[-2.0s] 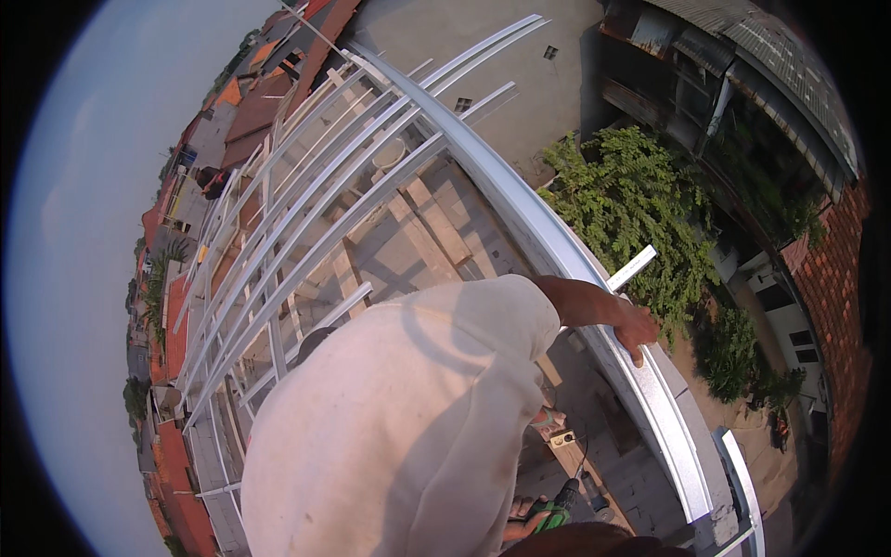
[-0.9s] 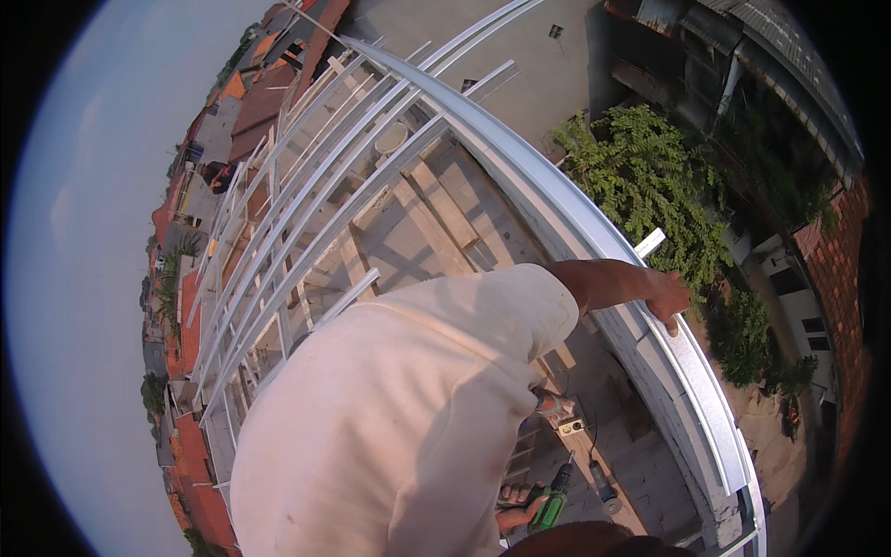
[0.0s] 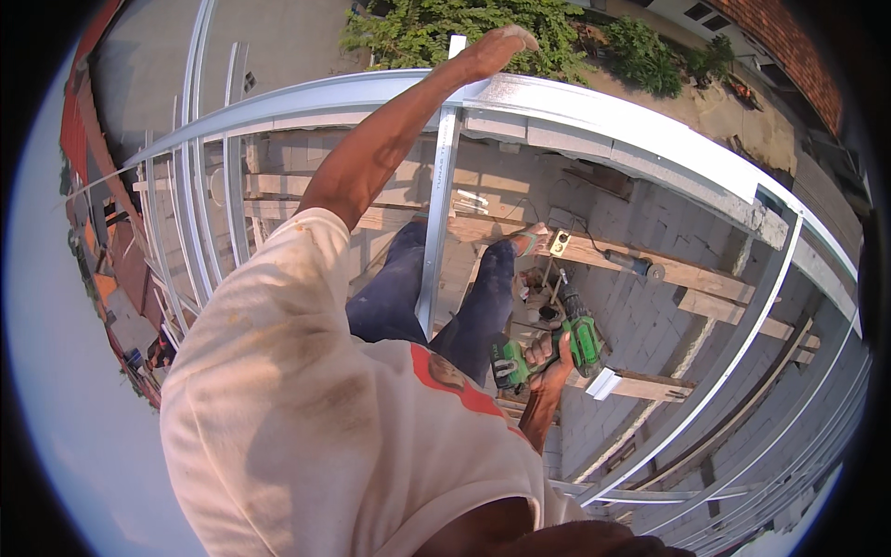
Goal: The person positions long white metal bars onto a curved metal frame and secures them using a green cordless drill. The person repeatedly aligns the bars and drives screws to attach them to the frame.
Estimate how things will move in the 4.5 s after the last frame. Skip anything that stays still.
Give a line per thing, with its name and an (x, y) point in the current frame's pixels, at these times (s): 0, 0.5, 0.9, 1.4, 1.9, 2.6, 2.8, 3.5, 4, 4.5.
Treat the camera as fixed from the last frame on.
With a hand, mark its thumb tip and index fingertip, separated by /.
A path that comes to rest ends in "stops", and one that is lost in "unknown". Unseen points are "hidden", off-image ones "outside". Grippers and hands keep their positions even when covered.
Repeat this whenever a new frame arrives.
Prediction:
green cordless drill: (576, 337) (574, 329) (540, 339) (530, 326) (506, 331) (536, 347) (526, 322) (534, 320) (562, 314) (578, 330)
long white metal bar: (411, 86) (411, 86) (411, 86) (411, 86) (411, 86) (411, 86) (411, 86) (411, 86) (411, 85) (455, 82)
left hand: (525, 47)/(534, 50) (487, 158)/(499, 162) (474, 188)/(478, 194) (446, 166)/(460, 163) (444, 174)/(457, 175) (474, 194)/(493, 182) (461, 179)/(487, 183) (466, 189)/(490, 205) (483, 105)/(470, 57) (499, 115)/(516, 85)
right hand: (570, 333)/(555, 329) (549, 332)/(543, 315) (494, 352)/(504, 325) (470, 328)/(495, 302) (450, 339)/(475, 310) (484, 350)/(497, 325) (478, 331)/(494, 310) (489, 326)/(507, 312) (520, 309)/(532, 303) (544, 318)/(555, 308)

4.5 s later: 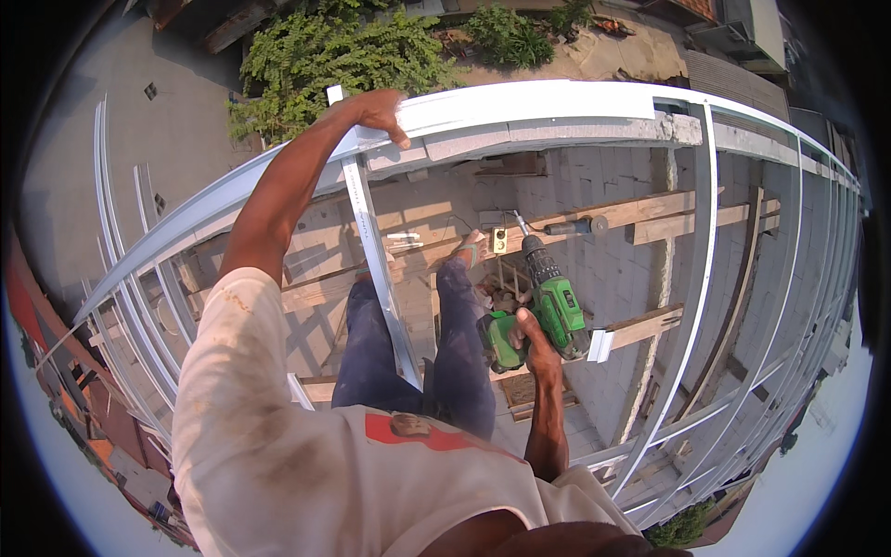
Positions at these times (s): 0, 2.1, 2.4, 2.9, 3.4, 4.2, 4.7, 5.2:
green cordless drill: (554, 306) (566, 284) (567, 289) (566, 285) (579, 277) (618, 239) (638, 202) (632, 165)
long white metal bar: (348, 132) (256, 190) (278, 167) (328, 154) (342, 159) stops
left hand: (399, 146)/(404, 112) (414, 136)/(412, 121) (409, 127)/(409, 109) (400, 135)/(402, 122) (405, 146)/(409, 129) (411, 156)/(405, 131) stops
right hand: (519, 310)/(524, 297) (539, 294)/(538, 301) (537, 294)/(537, 301) (533, 291)/(537, 284) (540, 285)/(547, 277) (578, 238)/(583, 236) (606, 214)/(607, 211) (606, 183)/(607, 187)

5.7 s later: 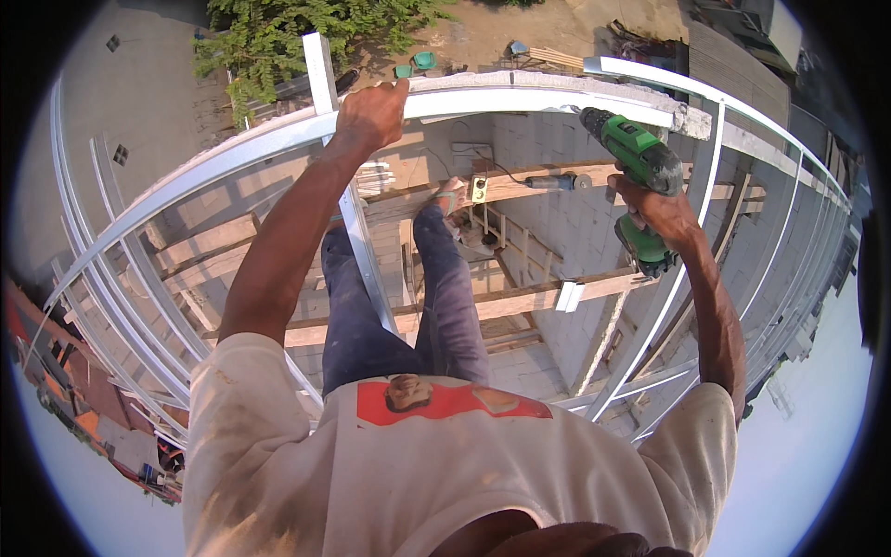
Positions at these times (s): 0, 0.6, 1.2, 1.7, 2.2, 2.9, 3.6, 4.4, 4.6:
green cordless drill: (635, 153) (645, 143) (642, 139) (643, 140) (642, 135) (642, 135) (642, 142) (633, 142) (631, 162)
right hand: (615, 183)/(619, 177) (636, 176)/(631, 165) (634, 172)/(633, 162) (638, 176)/(636, 159) (640, 167)/(634, 153) (644, 175)/(639, 146) (647, 178)/(647, 144) (631, 175)/(633, 161) (625, 199)/(629, 170)

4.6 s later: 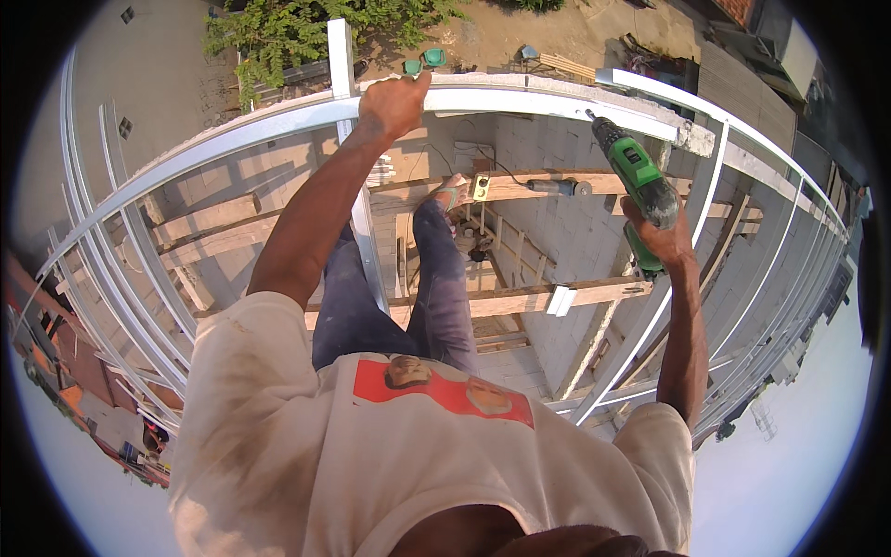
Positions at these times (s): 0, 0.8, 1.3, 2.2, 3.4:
green cordless drill: (633, 170) (546, 261) (526, 238) (540, 262) (532, 259)
long white metal bar: (337, 110) (300, 110) (222, 134) (248, 122) (237, 130)
left hand: (409, 104)/(417, 83) (421, 99)/(429, 81) (428, 95)/(429, 71) (422, 100)/(422, 67) (319, 288)/(324, 275)
right hand: (626, 205)/(632, 178) (512, 277)/(515, 254) (496, 256)/(497, 237) (509, 271)/(512, 252) (512, 274)/(512, 256)

